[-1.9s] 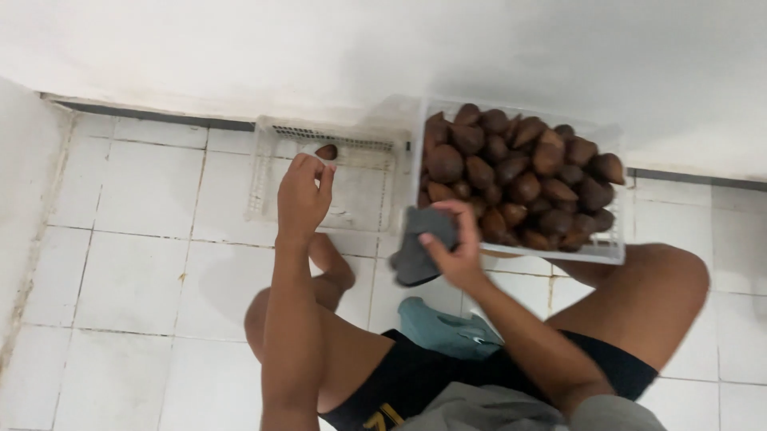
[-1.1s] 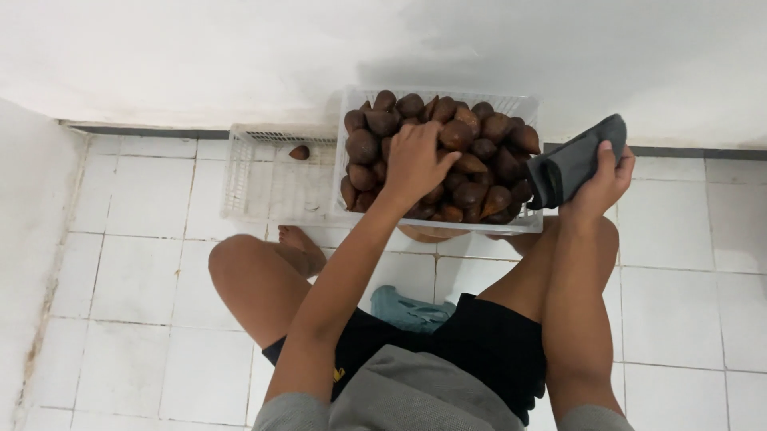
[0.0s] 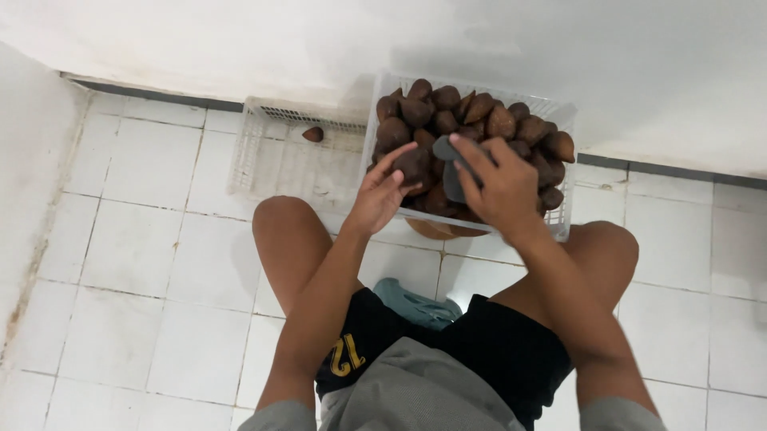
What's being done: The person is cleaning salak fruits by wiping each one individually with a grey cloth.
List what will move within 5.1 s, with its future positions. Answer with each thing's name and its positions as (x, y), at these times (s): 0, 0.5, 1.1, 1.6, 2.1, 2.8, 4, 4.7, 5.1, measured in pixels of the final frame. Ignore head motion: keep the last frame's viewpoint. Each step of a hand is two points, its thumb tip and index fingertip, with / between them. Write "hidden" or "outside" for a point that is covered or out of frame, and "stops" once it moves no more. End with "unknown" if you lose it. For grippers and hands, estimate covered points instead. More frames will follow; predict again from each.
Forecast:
grey cloth: (453, 168) (455, 175) (443, 184) (439, 198) (438, 192) (456, 180) (442, 204) (456, 192) (444, 191)
brown salak fruit: (411, 165) (432, 158) (416, 158) (412, 153) (400, 150) (426, 155) (412, 156) (399, 154) (402, 159)
left hand: (403, 172)/(412, 144) (417, 187)/(426, 156) (415, 188)/(413, 151) (402, 176)/(417, 152) (390, 165)/(416, 148) (407, 180)/(419, 156) (428, 202)/(420, 155) (414, 187)/(418, 151) (414, 188)/(415, 164)
right hand: (459, 160)/(455, 139) (472, 168)/(464, 153) (456, 174)/(446, 161) (436, 197)/(434, 177) (453, 184)/(433, 174) (465, 158)/(457, 153) (444, 193)/(439, 188) (465, 177)/(462, 167) (456, 179)/(448, 169)

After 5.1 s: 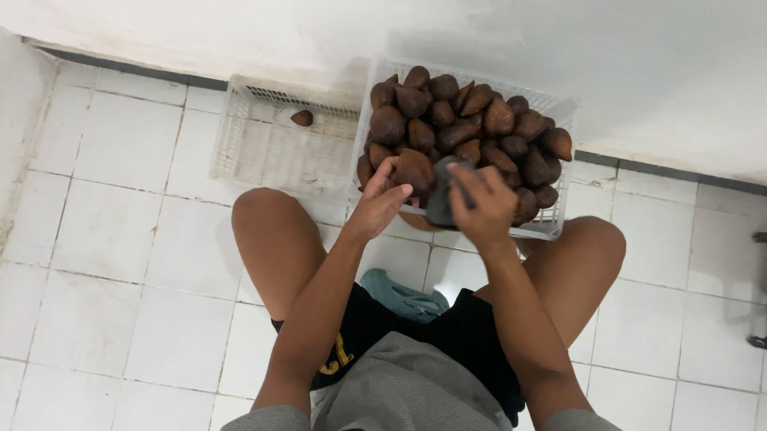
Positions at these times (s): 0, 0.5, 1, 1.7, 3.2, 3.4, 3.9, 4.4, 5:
grey cloth: (443, 192) (458, 186) (436, 193) (436, 212) (451, 201) (445, 213) (452, 196) (452, 191) (439, 198)
brown salak fruit: (412, 171) (413, 181) (412, 185) (413, 187) (423, 195) (417, 195) (410, 185) stops
left hand: (411, 187)/(412, 162) (410, 197)/(412, 163) (410, 200)/(411, 168) (416, 204)/(418, 169) (424, 210)/(434, 177) (420, 208)/(429, 174) (415, 198)/(416, 162) (412, 199)/(407, 163) (411, 194)/(408, 163)
right hand: (455, 178)/(447, 169) (469, 171)/(466, 160) (447, 181)/(443, 172) (448, 197)/(438, 191) (455, 175)/(452, 170) (449, 198)/(441, 186) (464, 174)/(454, 166) (469, 168)/(459, 159) (447, 180)/(441, 169)

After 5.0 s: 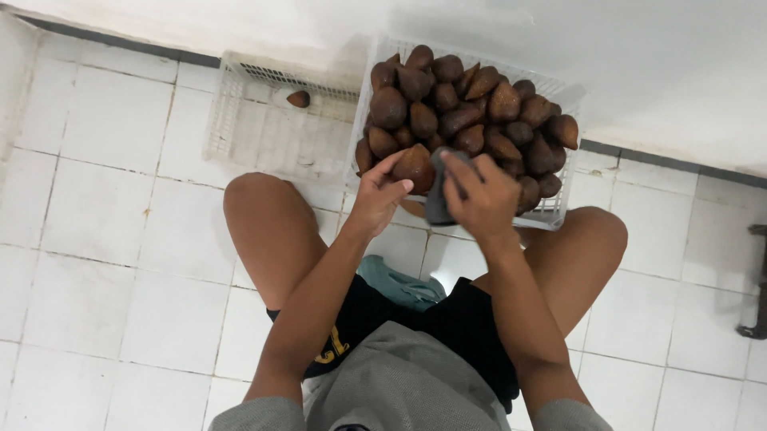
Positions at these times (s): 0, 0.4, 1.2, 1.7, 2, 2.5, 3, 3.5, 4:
grey cloth: (441, 188) (462, 182) (449, 196) (419, 203) (443, 185) (433, 191) (419, 218) (439, 203) (426, 201)
left hand: (412, 183)/(409, 151) (412, 178)/(404, 145) (426, 194)/(415, 157) (422, 190)/(419, 154) (423, 182)/(412, 146) (422, 182)/(420, 150) (430, 182)/(426, 147) (430, 183)/(420, 142) (417, 187)/(417, 149)
right hand: (449, 169)/(443, 158) (476, 166)/(469, 151) (457, 179)/(451, 167) (423, 192)/(411, 182) (457, 157)/(447, 146) (447, 153)/(434, 142) (420, 195)/(410, 186) (453, 187)/(446, 175) (432, 189)/(422, 177)

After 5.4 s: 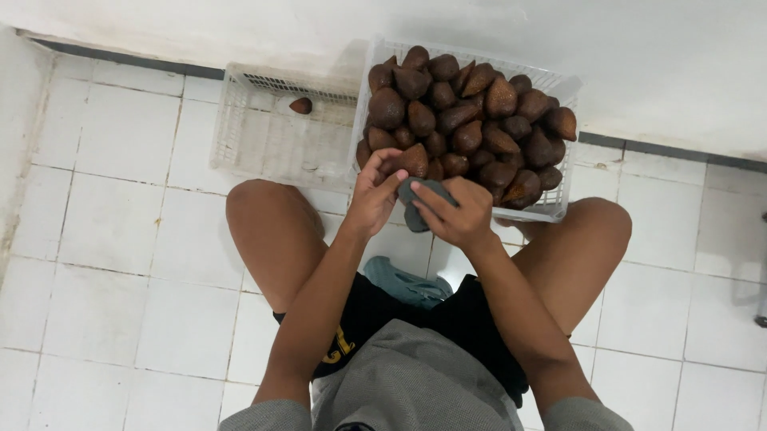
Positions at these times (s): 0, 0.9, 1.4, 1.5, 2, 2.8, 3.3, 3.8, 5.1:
grey cloth: (419, 202) (455, 175) (431, 194) (418, 203) (424, 201) (439, 181) (416, 195) (431, 183) (425, 188)
brown salak fruit: (410, 162) (406, 171) (399, 168) (401, 169) (397, 173) (400, 184) (393, 174) (399, 178) (385, 169)
left hand: (403, 171)/(400, 153) (392, 160)/(410, 144) (382, 153)/(393, 152) (385, 159)/(392, 156) (393, 169)/(391, 154) (374, 163)/(408, 158) (375, 157)/(400, 154) (372, 165)/(382, 170) (350, 151)/(372, 156)
right hand: (418, 197)/(413, 184) (470, 151)/(468, 132) (430, 177)/(435, 165) (414, 187)/(417, 178) (429, 178)/(424, 169) (448, 152)/(446, 148) (421, 174)/(421, 166) (446, 155)/(437, 143) (434, 168)/(436, 143)

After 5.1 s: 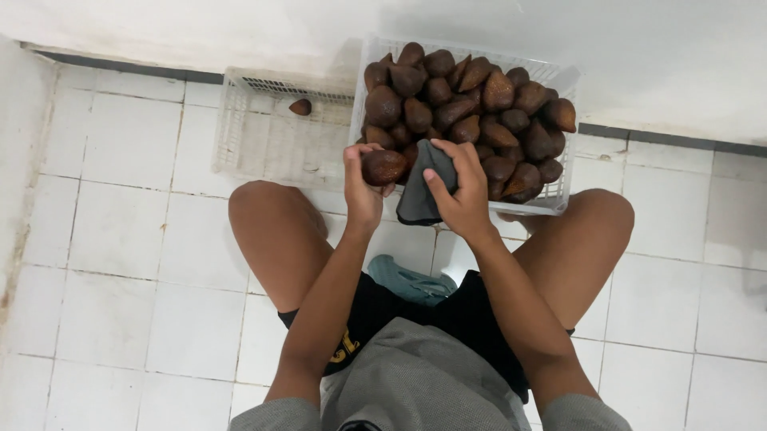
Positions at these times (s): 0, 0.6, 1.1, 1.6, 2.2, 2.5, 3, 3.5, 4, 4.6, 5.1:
grey cloth: (423, 184) (452, 173) (435, 183) (443, 183) (447, 189) (442, 194) (452, 192) (436, 184) (427, 189) (432, 202) (415, 199)
brown salak fruit: (383, 166) (386, 164) (397, 162) (396, 164) (393, 165) (398, 165) (407, 170) (404, 169) (397, 162) (403, 174) (401, 176)
left hand: (347, 149)/(370, 154) (364, 152)/(377, 148) (387, 163)/(388, 146) (385, 166)/(390, 147) (384, 171)/(385, 147) (386, 169)/(390, 148) (394, 172)/(402, 153) (408, 175)/(406, 150) (393, 167)/(386, 147) (378, 165)/(397, 156) (387, 167)/(410, 162)
right hand: (432, 164)/(433, 139) (472, 147)/(474, 121) (443, 167)/(444, 140) (455, 160)/(445, 141) (456, 159)/(447, 146) (448, 164)/(444, 143) (465, 156)/(465, 151) (438, 167)/(434, 151) (438, 185)/(437, 163) (447, 210)/(449, 183) (427, 172)/(419, 164)

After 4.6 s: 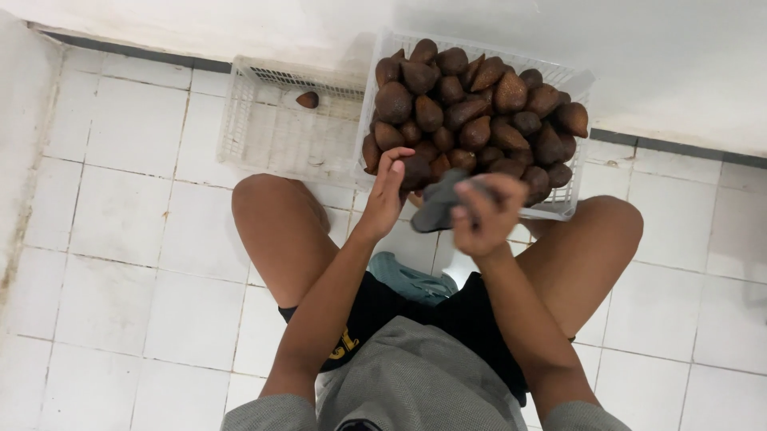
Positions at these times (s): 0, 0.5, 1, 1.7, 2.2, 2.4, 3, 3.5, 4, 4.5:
grey cloth: (441, 202) (423, 199) (477, 176) (441, 194) (434, 197) (458, 181) (422, 209) (444, 192) (452, 193) (454, 194)
brown salak fruit: (412, 172) (410, 174) (407, 165) (415, 166) (414, 180) (418, 181) (419, 166) (419, 193) (405, 185) (409, 188)
left hand: (387, 163)/(407, 154) (396, 165)/(419, 161) (389, 157)/(407, 143) (417, 172)/(421, 142) (405, 187)/(423, 158) (399, 190)/(421, 157) (407, 198)/(425, 153) (428, 218)/(433, 178) (421, 201)/(413, 166) (428, 200)/(425, 170)
right hand: (456, 212)/(460, 184) (437, 172)/(429, 164) (502, 147)/(504, 127) (454, 180)/(451, 162) (454, 175)/(438, 161) (478, 159)/(470, 142) (423, 207)/(414, 191) (455, 171)/(448, 162) (461, 164)/(458, 153) (465, 166)/(460, 155)

